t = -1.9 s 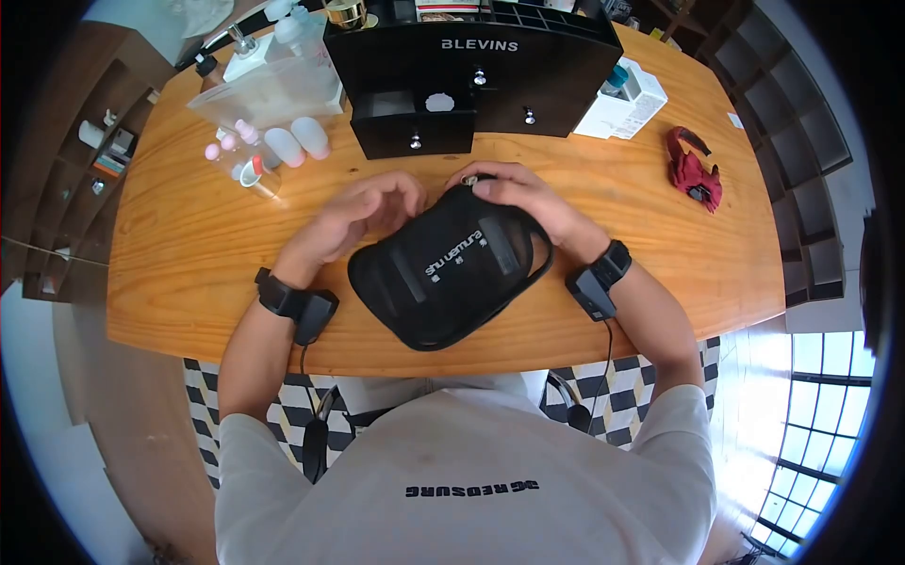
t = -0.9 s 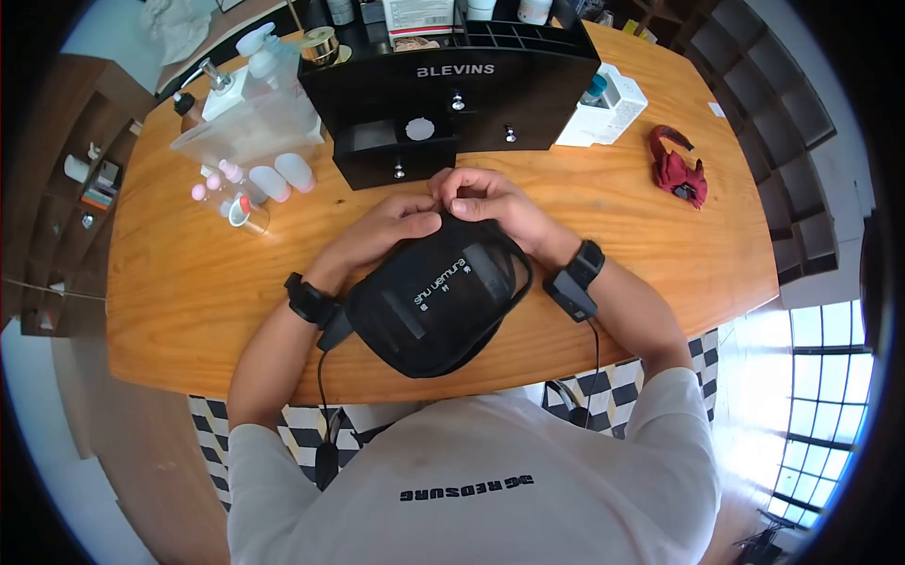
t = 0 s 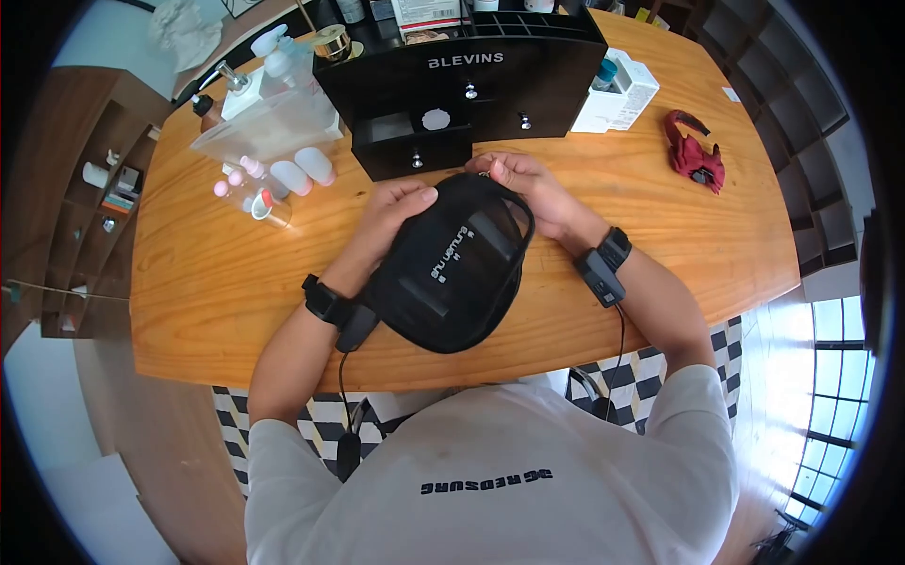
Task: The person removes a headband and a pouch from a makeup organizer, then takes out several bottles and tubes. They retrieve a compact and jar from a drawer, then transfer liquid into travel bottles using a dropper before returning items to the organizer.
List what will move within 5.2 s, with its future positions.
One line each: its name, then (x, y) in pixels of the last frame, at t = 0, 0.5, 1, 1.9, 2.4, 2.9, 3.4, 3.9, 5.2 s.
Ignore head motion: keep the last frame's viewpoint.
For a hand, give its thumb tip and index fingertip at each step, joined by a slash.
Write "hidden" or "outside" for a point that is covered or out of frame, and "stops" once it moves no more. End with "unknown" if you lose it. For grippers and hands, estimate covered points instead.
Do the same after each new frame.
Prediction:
black mesh zip pouch: (450, 261) (496, 285) (475, 280) (483, 292) (482, 268) (472, 293) (471, 298) (478, 251) (509, 283)
left hand: (433, 190)/(436, 210) (438, 230)/(426, 261) (427, 210)/(392, 224) (438, 224)/(400, 240) (411, 284)/(376, 297) (462, 217)/(454, 241) (463, 216)/(455, 245) (428, 214)/(423, 244) (471, 205)/(474, 232)
right hand: (492, 160)/(466, 171) (480, 175)/(472, 193) (485, 167)/(476, 185) (477, 195)/(470, 208) (494, 158)/(479, 173) (473, 187)/(468, 200) (479, 190)/(470, 199) (509, 141)/(498, 158) (478, 183)/(472, 196)

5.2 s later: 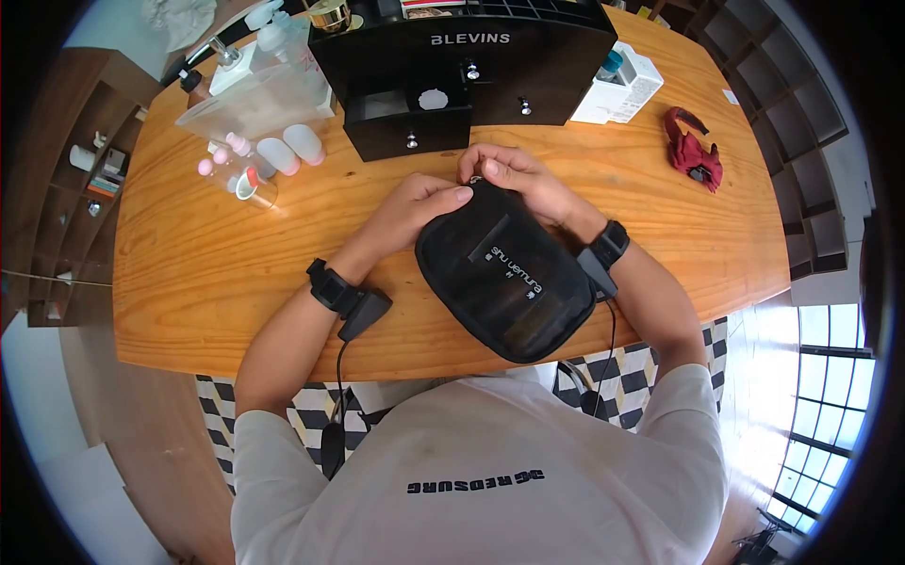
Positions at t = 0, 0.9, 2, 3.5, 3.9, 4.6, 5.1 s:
black mesh zip pouch: (505, 271) (503, 279) (482, 263) (650, 165) (662, 145) (647, 137) (619, 144)
left hand: (468, 189)/(470, 217) (464, 204)/(457, 231) (430, 180)/(432, 203) (583, 215)/(568, 197) (596, 187)/(581, 174) (457, 185)/(449, 193) (413, 144)/(414, 145)
right hand: (478, 166)/(469, 179) (480, 166)/(464, 175) (488, 169)/(480, 184) (664, 162)/(669, 188) (671, 140)/(670, 167) (681, 125)/(678, 157) (690, 175)/(703, 142)

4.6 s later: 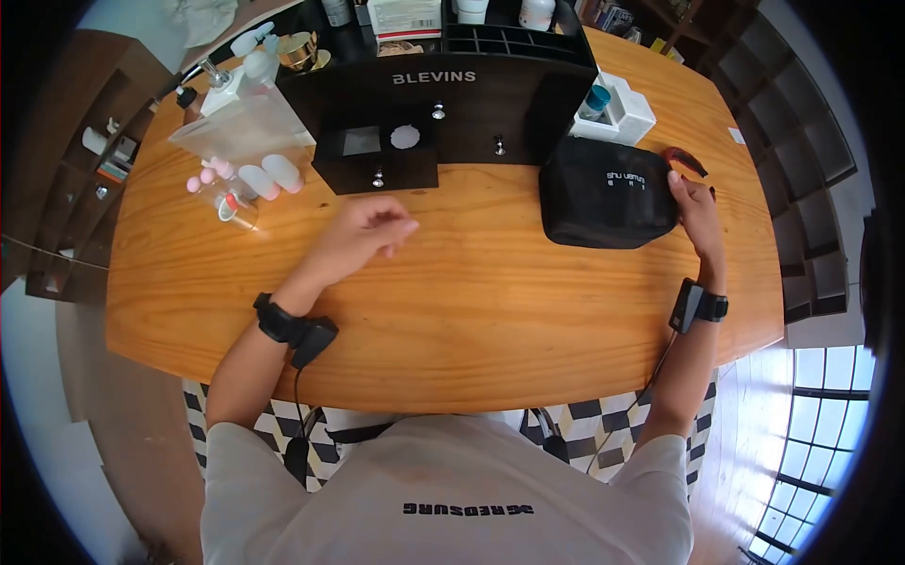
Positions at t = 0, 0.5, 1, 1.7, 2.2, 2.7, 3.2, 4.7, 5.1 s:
black mesh zip pouch: (608, 192) (526, 194) stops
red bow headband: (684, 164) (688, 190) (693, 176) (639, 7) (470, 85) (462, 107) (427, 136) (452, 129) (452, 129)
frosted travel squeeze bottle: (280, 171) (280, 171) (280, 171) (280, 171) (280, 171) (280, 171) (280, 171) (292, 211) (307, 238)
pink bottle cap: (294, 188) (294, 188) (294, 188) (294, 188) (294, 188) (294, 188) (294, 188) (311, 184) (341, 216)
left hand: (417, 228)/(411, 235) (380, 182)/(382, 183) (379, 184)/(387, 168) (365, 209)/(373, 214) (367, 213)/(377, 216) (365, 213)/(374, 217) (348, 220)/(359, 225) (272, 212)/(291, 212) (302, 245)/(299, 230)
right hand: (671, 169)/(667, 203) (680, 221)/(698, 187) (678, 207)/(697, 183) (735, 40)/outside (451, 137)/(499, 48) (424, 173)/(474, 111) (409, 137)/(442, 107) (300, 232)/(285, 222) (290, 223)/(326, 217)

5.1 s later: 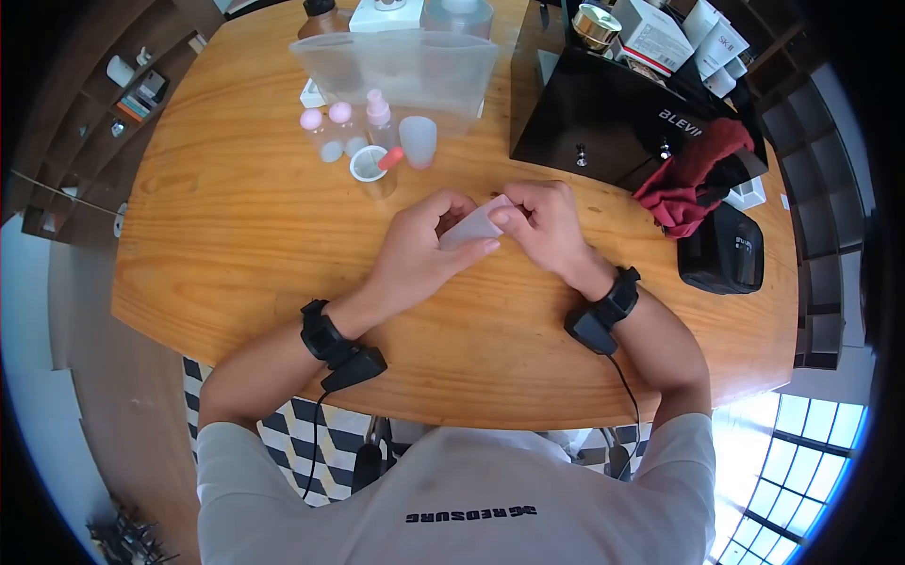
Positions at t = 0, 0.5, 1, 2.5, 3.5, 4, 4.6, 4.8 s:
frosted travel squeeze bottle: (471, 229) (481, 241) (456, 241) (365, 222) (351, 205) (347, 195) (353, 195) (357, 196)
pink bottle cap: (502, 210) (510, 227) (484, 228) (488, 175) hidden hidden hidden hidden
dropper with red bulb: (389, 160) (389, 160) (389, 160) (389, 160) (423, 158) (422, 163) (424, 166) (418, 173)
left hand: (495, 242)/(477, 220) (489, 267)/(485, 240) (465, 266)/(465, 239) (369, 242)/(369, 210) (354, 219)/(343, 207) (352, 210)/(340, 196) (357, 212)/(344, 193) (359, 215)/(345, 193)
right hand: (482, 212)/(509, 212) (480, 239)/(523, 229) (488, 246)/(478, 208) (472, 181)/(476, 151) (426, 168)/(436, 150) (429, 175)/(438, 158) (431, 176)/(441, 157) (427, 180)/(431, 161)

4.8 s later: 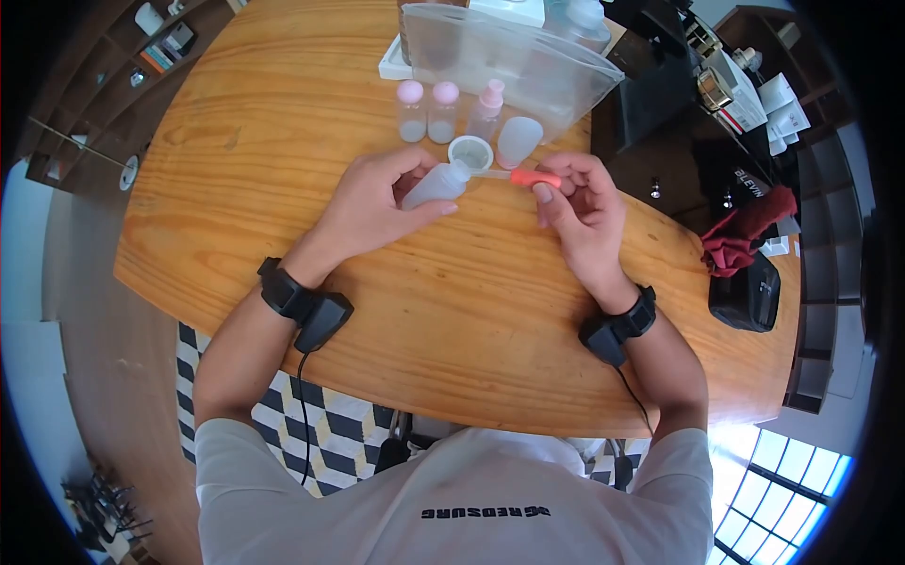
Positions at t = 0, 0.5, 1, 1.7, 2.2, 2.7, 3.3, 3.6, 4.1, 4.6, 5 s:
frosted travel squeeze bottle: (437, 185) (440, 192) (450, 213) (552, 244) (537, 240) (535, 243) (532, 247) (530, 249) (530, 251) (533, 250) (546, 229)
pink bottle cap: hidden hidden hidden hidden (568, 224) (559, 232) (555, 239) (565, 240) (560, 243) (558, 239) (583, 237)
dropper with red bulb: (522, 177) (545, 166) (495, 153) stops
left hand: (450, 208)/(436, 181) (453, 215)/(442, 185) (459, 241)/(455, 206) (553, 267)/(550, 243) (549, 265)/(536, 242) (546, 267)/(534, 246) (547, 269)/(536, 247) (545, 269)/(535, 249) (543, 273)/(533, 252) (544, 275)/(542, 245) (543, 260)/(543, 231)
right hand: (536, 188)/(543, 169) (558, 175)/(559, 151) (563, 160)/(565, 132) (588, 195)/(588, 186) (569, 241)/(588, 226) (560, 260)/(566, 194) (550, 276)/(552, 207) (561, 269)/(573, 194) (552, 266)/(563, 231) (552, 243)/(563, 243) (572, 241)/(571, 209)

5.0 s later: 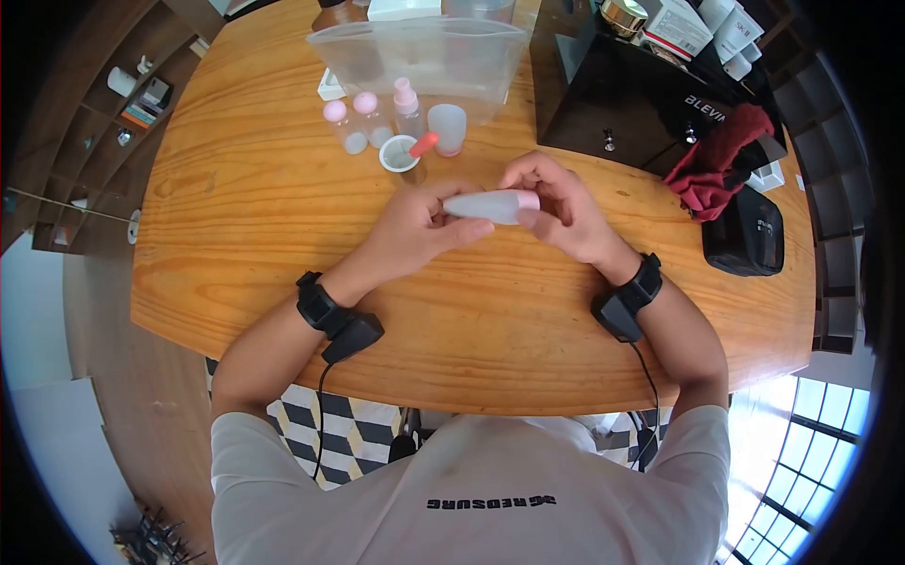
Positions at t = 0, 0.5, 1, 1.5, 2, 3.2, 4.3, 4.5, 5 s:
frosted travel squeeze bottle: (484, 206) (516, 148) (510, 132) stops
frosted travel squeeze bottle: (447, 126) (447, 126) (447, 126) (447, 126) (455, 138) (472, 239) (466, 254) stops
pink bottle cap: (527, 206) (507, 173) (505, 154) stops
pink bottle cap: (448, 151) (448, 151) (448, 151) (448, 151) hidden (498, 228) (500, 248) (498, 243) (525, 202)
left hand: (488, 237)/(489, 208) (478, 210)/(480, 194) (482, 228)/(478, 225) (486, 233)/(460, 243) (485, 247)/(456, 251) (494, 273)/(484, 238) (491, 283)/(491, 259) (491, 278)/(492, 255) (479, 278)/(483, 267)
right hand: (513, 213)/(505, 181) (507, 179)/(514, 144) (509, 181)/(523, 170) (500, 177)/(495, 160) (464, 152)/(454, 126) (479, 231)/(513, 233) (503, 270)/(490, 225) (491, 278)/(485, 228) (515, 226)/(516, 198)

